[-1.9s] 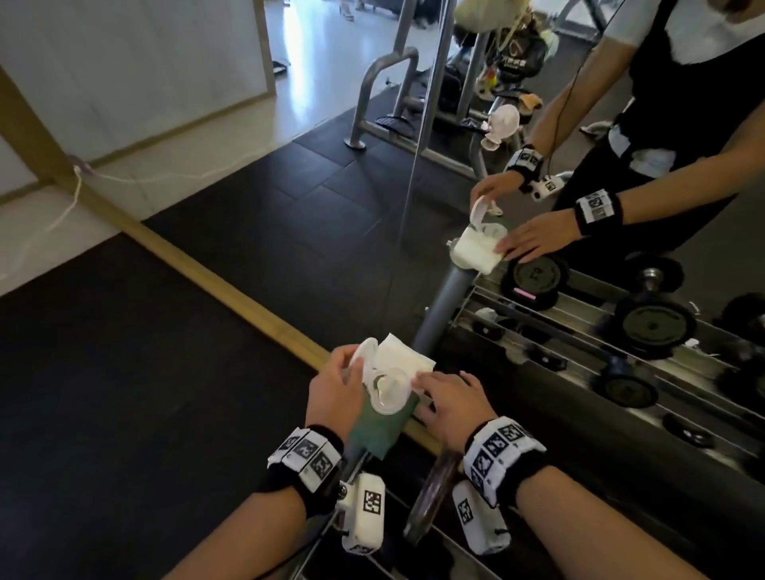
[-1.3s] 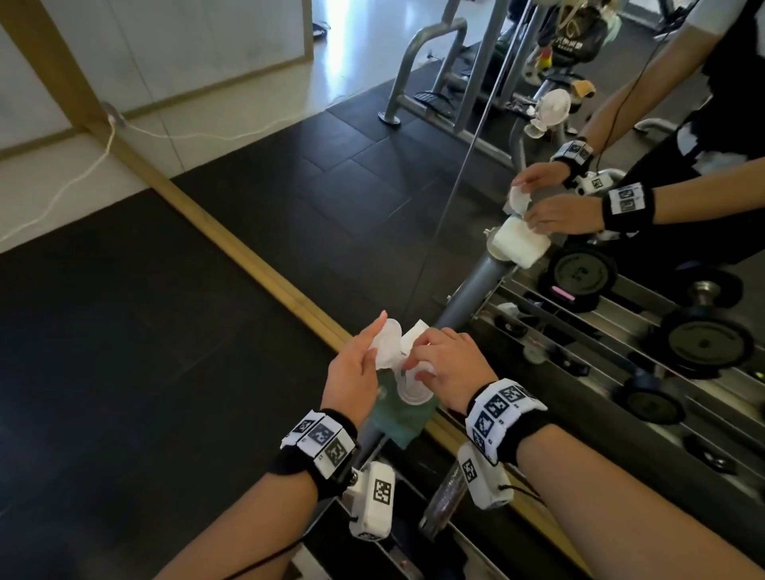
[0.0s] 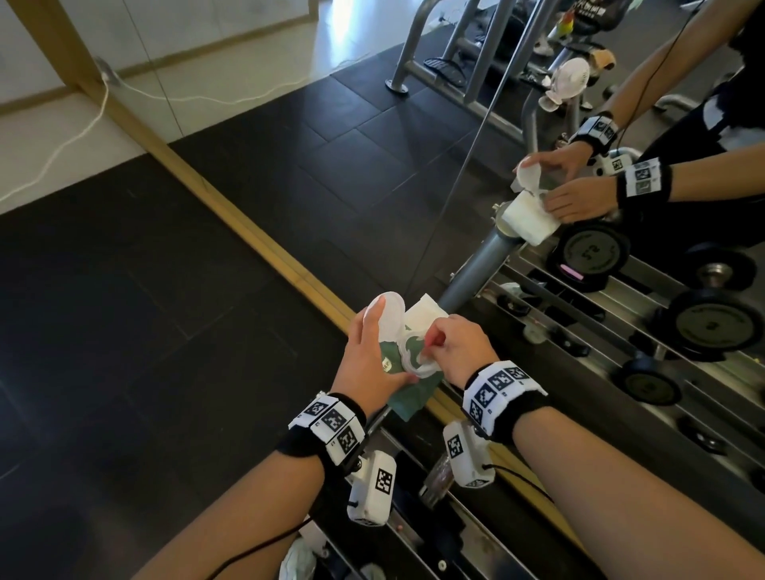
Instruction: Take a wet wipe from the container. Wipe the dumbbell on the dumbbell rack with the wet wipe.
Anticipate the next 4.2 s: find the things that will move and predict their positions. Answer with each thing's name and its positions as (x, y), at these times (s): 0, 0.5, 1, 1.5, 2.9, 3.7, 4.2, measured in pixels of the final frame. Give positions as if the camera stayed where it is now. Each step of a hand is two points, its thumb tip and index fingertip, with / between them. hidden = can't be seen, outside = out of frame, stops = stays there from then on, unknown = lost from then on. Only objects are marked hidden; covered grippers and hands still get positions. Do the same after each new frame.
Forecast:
green wet wipe pack with white flip lid: (410, 367) (402, 375) (404, 361) (400, 353) stops
white wet wipe: (427, 355) (435, 357) (497, 402) (521, 486) (499, 471) (481, 480) (487, 478)
left hand: (418, 378)/(384, 302) (414, 378)/(382, 300) (406, 359)/(411, 336) (508, 453)/(515, 442) (433, 512)/(434, 492) (425, 521)/(428, 488) (423, 521)/(427, 488)
right hand: (425, 352)/(425, 352) (451, 323)/(458, 325) (513, 357)/(520, 355) (551, 442)/(553, 436) (496, 476)/(485, 448) (479, 479)/(461, 459) (488, 469)/(470, 464)

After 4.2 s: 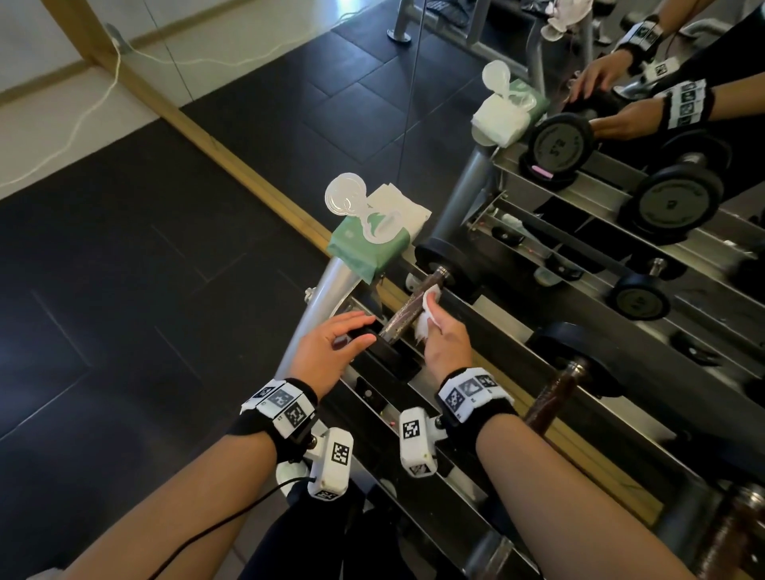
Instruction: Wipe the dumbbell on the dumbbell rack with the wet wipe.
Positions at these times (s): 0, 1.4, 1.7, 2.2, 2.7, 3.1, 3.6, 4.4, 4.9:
white wet wipe: (428, 311) (411, 321) (403, 335) (418, 286) (407, 293) (398, 302) (394, 314) hidden hidden
left hand: (371, 339)/(376, 317) (371, 339)/(375, 318) (371, 339)/(375, 318) (370, 338)/(373, 317) (371, 339)/(374, 318) (370, 340)/(373, 318) (369, 339)/(372, 316) (369, 340)/(347, 306) (369, 339)/(347, 307)
right hand: (429, 305)/(413, 299) (407, 328)/(394, 318) (402, 339)/(385, 352) (433, 310)/(409, 287) (431, 320)/(397, 299) (428, 332)/(388, 314) (421, 347)/(386, 325) (402, 317)/(390, 316) (397, 339)/(382, 320)

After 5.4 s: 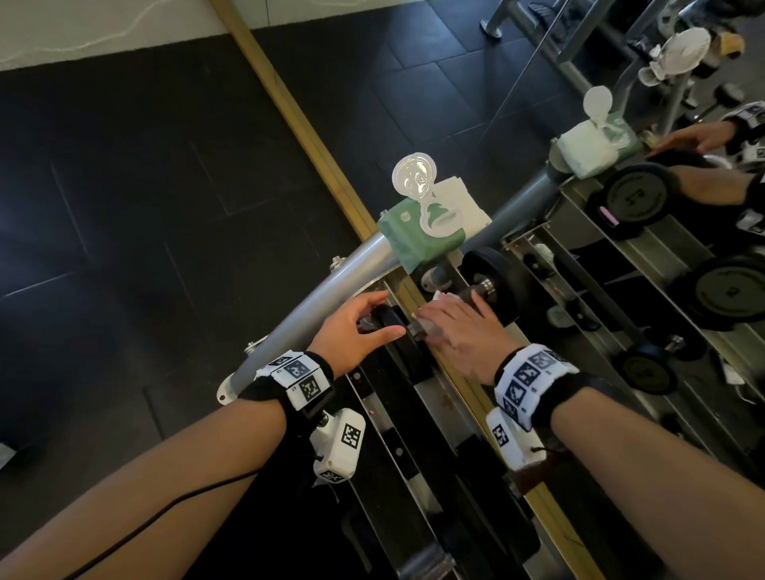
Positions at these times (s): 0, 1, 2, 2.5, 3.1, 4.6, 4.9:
white wet wipe: (439, 298) (460, 310) (461, 320) (447, 331) (440, 336) (594, 466) (628, 503)
left hand: (400, 331)/(388, 293) (401, 331)/(394, 302) (400, 330)/(396, 305) (398, 331)/(396, 305) (399, 330)/(396, 305) (482, 388)/(491, 345) (521, 480)/(524, 428)
right hand: (429, 335)/(416, 311) (440, 322)/(479, 294) (450, 327)/(477, 299) (440, 335)/(465, 307) (444, 338)/(460, 308) (615, 468)/(610, 436) (648, 510)/(635, 472)

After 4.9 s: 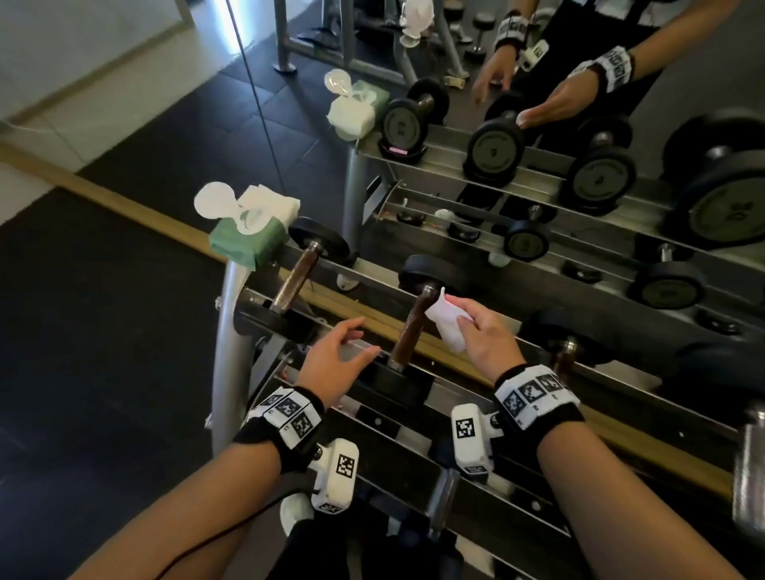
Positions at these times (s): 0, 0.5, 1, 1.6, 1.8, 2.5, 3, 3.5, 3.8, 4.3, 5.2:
white wet wipe: (448, 319) (415, 293) (404, 319) (405, 321) (407, 315) (398, 336) (400, 340) (402, 329) (397, 335) (389, 346) (391, 345)
left hand: (375, 350)/(365, 317) (384, 363)/(369, 341) (382, 364)/(370, 342) (377, 366)/(377, 350) (378, 367)/(376, 348) (379, 367)/(368, 345) (377, 365)/(370, 350) (376, 366)/(362, 344) (377, 364)/(345, 333) (376, 364)/(350, 338) (377, 364)/(357, 343)
right hand: (459, 314)/(442, 298) (429, 307)/(414, 283) (419, 331)/(392, 322) (432, 342)/(395, 331) (425, 352)/(392, 337) (420, 345)/(388, 331) (415, 345)/(391, 337) (418, 335)/(397, 336) (399, 336)/(376, 331) (410, 344)/(385, 339) (429, 361)/(391, 348)

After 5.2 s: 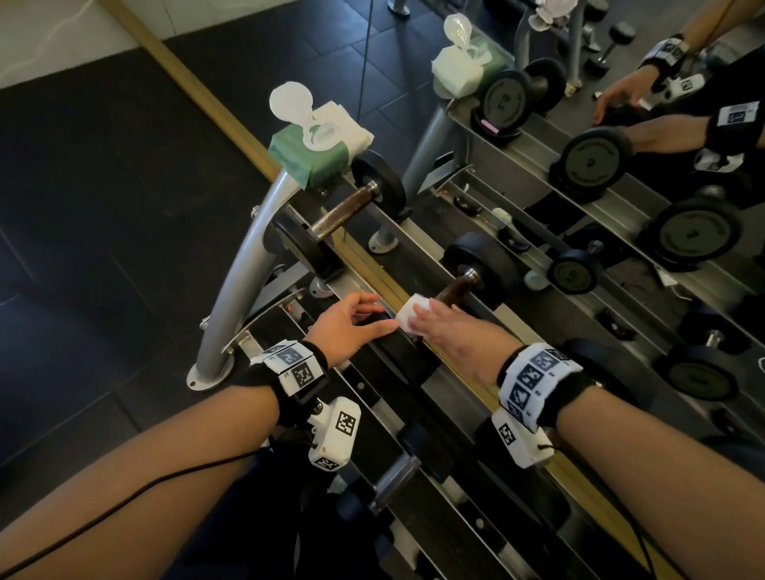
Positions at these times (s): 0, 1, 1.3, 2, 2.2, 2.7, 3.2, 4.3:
white wet wipe: (412, 313) (427, 320) (471, 317) (458, 320) (447, 324) (450, 323) (446, 329) (436, 333)
left hand: (394, 325)/(381, 298) (391, 332)/(397, 318) (391, 332)/(397, 318) (392, 332)/(402, 317) stops
right hand: (444, 344)/(412, 316) (428, 343)/(418, 324) (484, 314)/(484, 292) (466, 314)/(451, 301) (453, 321)/(450, 302) (457, 317)/(465, 294) (452, 333)/(467, 301) (446, 330)/(470, 301)

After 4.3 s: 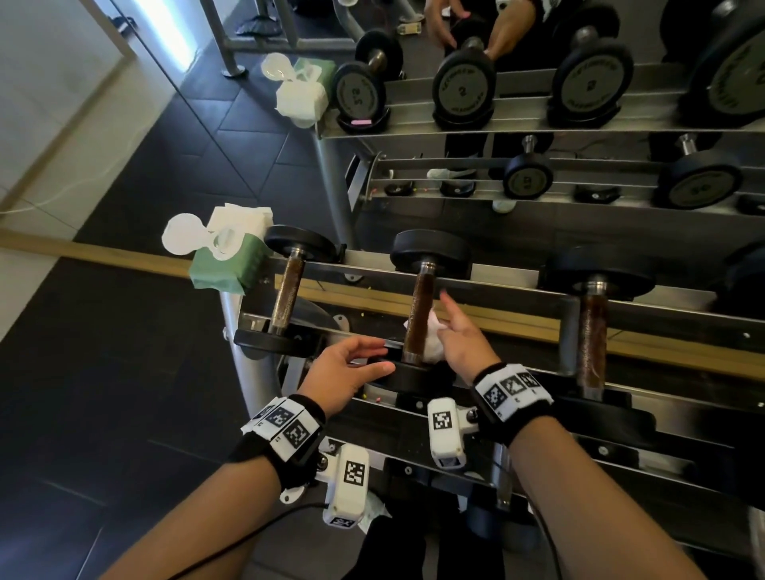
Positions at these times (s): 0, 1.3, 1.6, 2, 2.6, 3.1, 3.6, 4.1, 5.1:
white wet wipe: (432, 336) (431, 319) (444, 337) (427, 301) (457, 318) (433, 342) (525, 331) (674, 332) (640, 364)
left hand: (390, 368)/(387, 344) (389, 367)/(385, 344) (387, 368)/(386, 344) (389, 367)/(392, 353) (390, 369)/(393, 355) (390, 368)/(392, 354) (432, 356)/(435, 339) (577, 399)/(561, 368) (577, 405)/(564, 383)
right hand: (437, 328)/(441, 288) (428, 303)/(415, 294) (445, 318)/(429, 325) (432, 328)/(417, 296) (454, 309)/(441, 298) (425, 326)/(414, 325) (543, 321)/(523, 310) (690, 327)/(675, 311) (632, 338)/(610, 335)

